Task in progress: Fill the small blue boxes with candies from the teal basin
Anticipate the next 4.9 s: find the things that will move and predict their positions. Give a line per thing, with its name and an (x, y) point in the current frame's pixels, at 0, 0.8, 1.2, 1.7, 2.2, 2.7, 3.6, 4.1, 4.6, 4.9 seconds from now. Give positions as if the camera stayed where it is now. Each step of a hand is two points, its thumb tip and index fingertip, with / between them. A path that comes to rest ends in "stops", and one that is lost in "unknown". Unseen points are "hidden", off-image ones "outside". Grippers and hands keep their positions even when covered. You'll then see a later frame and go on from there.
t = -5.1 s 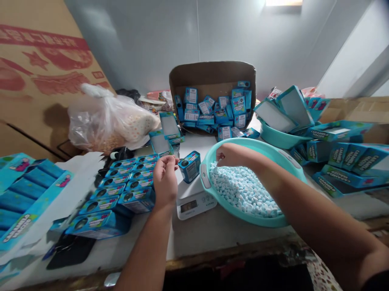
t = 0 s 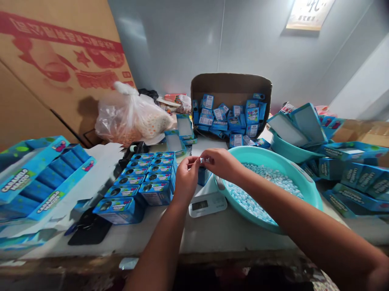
right hand: (203, 163)/(201, 162) (217, 158)/(206, 158) (215, 165)/(203, 170) (230, 166)/(228, 169) (228, 177)/(226, 177) (229, 177)/(225, 177) (216, 150)/(218, 152) (203, 162)/(202, 163) stops

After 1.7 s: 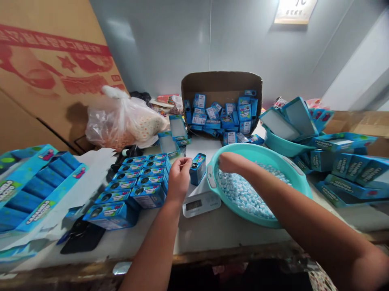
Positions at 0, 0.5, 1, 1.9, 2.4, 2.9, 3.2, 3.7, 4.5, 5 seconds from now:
right hand: (222, 164)/(221, 167) (221, 175)/(220, 175) (222, 175)/(218, 176) (206, 149)/(209, 151) (193, 162)/(194, 163) (194, 164)/(193, 164) (194, 161)/(193, 163) (217, 155)/(219, 161) (226, 173)/(225, 176) (217, 157)/(218, 162)

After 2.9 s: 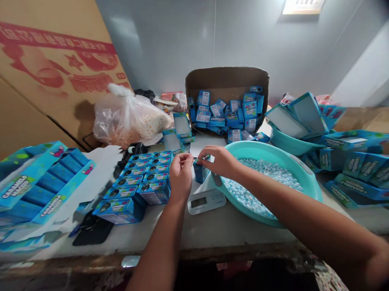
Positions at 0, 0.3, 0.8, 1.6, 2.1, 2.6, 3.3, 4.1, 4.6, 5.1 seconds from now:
left hand: (192, 155)/(191, 156) (191, 154)/(191, 157) (190, 155)/(190, 157) (191, 155)/(191, 158) (190, 155)/(190, 157) (191, 155)/(191, 157) (191, 155)/(191, 157) (190, 155)/(189, 157) (179, 153)/(181, 154) (184, 154)/(188, 153)
right hand: (199, 161)/(198, 161) (199, 159)/(199, 160) (222, 153)/(224, 159) (231, 171)/(230, 174) (222, 155)/(223, 160) (201, 159)/(197, 161) (217, 149)/(213, 149) (231, 168)/(229, 166) (232, 173)/(225, 171) (233, 174)/(226, 173)

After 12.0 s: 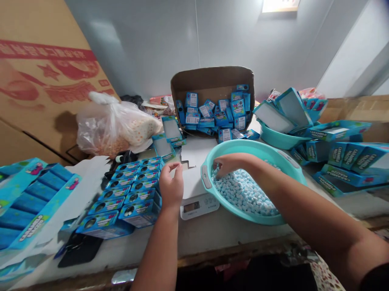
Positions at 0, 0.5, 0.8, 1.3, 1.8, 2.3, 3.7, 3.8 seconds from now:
small blue candy box: (225, 136) (225, 136) (225, 136) (225, 136) (225, 136) (225, 136) (223, 131) (225, 123)
right hand: (218, 180)/(215, 171) (222, 177)/(215, 172) (225, 175)/(216, 171) (226, 174)/(218, 171) (224, 171)/(220, 170) (220, 169)/(222, 170) (224, 136)/(227, 132) (225, 127)/(227, 123)

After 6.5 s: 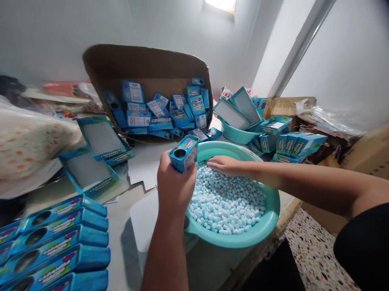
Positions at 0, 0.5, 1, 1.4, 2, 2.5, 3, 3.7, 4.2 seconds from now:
small blue candy box: (184, 154) (197, 156) (194, 156) (179, 151) (187, 152) (203, 164) stops
handful of blue and white candies: hidden hidden (200, 180) (201, 172) (217, 140) (219, 125) (216, 134) stops
left hand: (194, 163)/(182, 154) (199, 165)/(193, 156) (197, 164)/(190, 154) (195, 157)/(179, 149) (196, 159)/(186, 154) (206, 169)/(201, 164) (207, 172)/(201, 170) stops
right hand: (206, 164)/(206, 169) (201, 166)/(195, 176) (193, 169)/(183, 176) (196, 157)/(189, 163) (215, 131)/(214, 132) (220, 111)/(219, 112) (218, 119)/(217, 122) stops

